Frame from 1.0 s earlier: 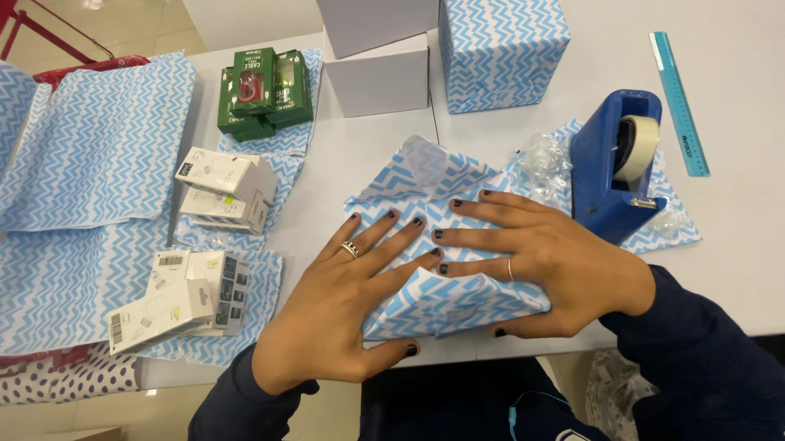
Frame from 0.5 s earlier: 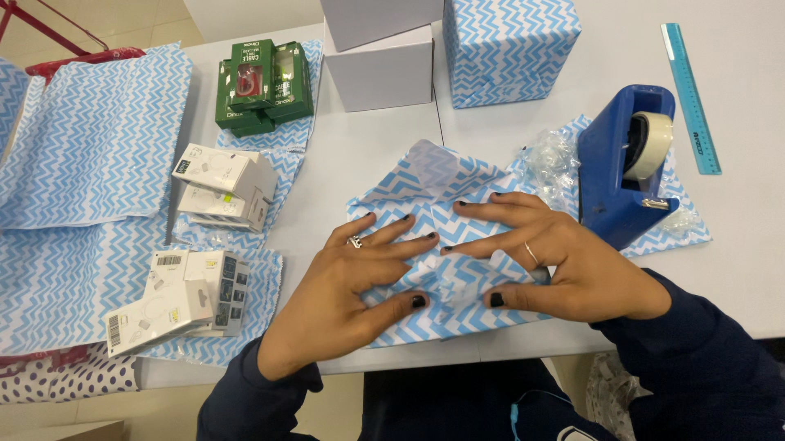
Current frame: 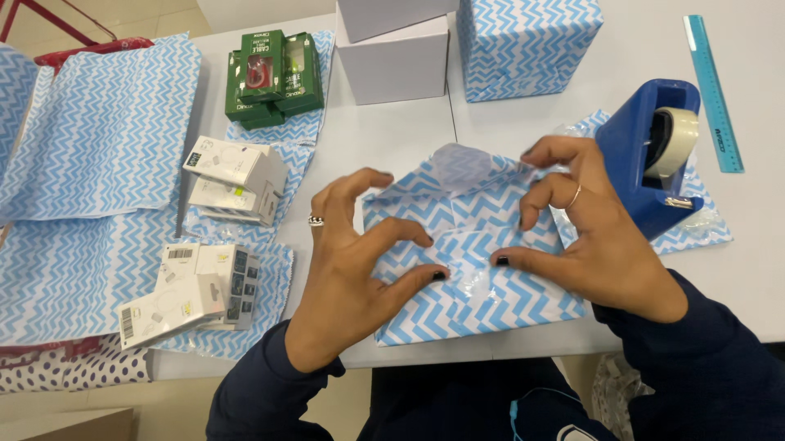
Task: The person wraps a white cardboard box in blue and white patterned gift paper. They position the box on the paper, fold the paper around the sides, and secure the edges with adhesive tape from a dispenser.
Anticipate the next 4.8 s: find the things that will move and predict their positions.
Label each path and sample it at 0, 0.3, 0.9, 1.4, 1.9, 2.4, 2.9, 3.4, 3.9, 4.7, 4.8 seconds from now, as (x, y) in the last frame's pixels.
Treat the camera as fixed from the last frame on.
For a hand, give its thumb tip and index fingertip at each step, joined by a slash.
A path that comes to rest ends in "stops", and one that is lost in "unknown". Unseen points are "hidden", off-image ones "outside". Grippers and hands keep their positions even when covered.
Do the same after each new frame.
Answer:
box wrapped in blue zigzag paper: (469, 255) (466, 260) (465, 261) (467, 251) (499, 214) (512, 205) (516, 205) (515, 205) (515, 203) (515, 210) (513, 212)
piece of clear adhesive tape: hidden hidden hidden hidden hidden hidden (687, 211) (664, 224) (663, 223) (589, 212) (538, 203)
left hand: (447, 269)/(425, 248) (438, 276)/(432, 215) (436, 275)/(442, 271) (457, 306)/(451, 273) (493, 274)/(515, 222) (519, 304)/(524, 225) (522, 306)/(525, 231) (519, 305)/(522, 232) (521, 305)/(523, 230) stops
right hand: (497, 258)/(527, 231) (491, 262)/(473, 206) (498, 269)/(490, 267) (528, 319)/(489, 266) (563, 171)/(518, 154) (704, 196)/(691, 196) (702, 200)/(710, 217) (667, 240)/(655, 241) (656, 240)/(666, 238) (606, 208)/(596, 195) (559, 207)/(537, 189)

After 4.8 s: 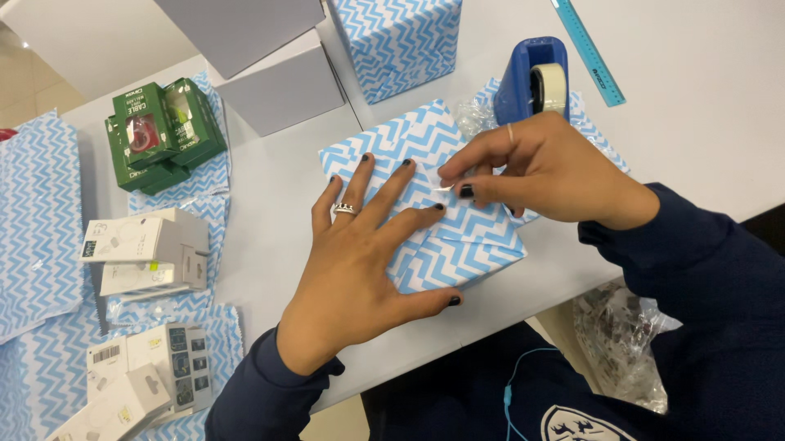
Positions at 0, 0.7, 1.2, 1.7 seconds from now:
box wrapped in blue zigzag paper: (424, 206) (423, 202) (424, 212) (481, 70)
piece of clear adhesive tape: (446, 189) (444, 177) (441, 173) hidden
left hand: (456, 298)/(442, 215) (456, 295)/(436, 209) (361, 253)/(341, 173) (386, 135)/(316, 54)
right hand: (465, 187)/(442, 176) (497, 201)/(449, 192) (485, 302)/(474, 226) (592, 94)/(586, 34)

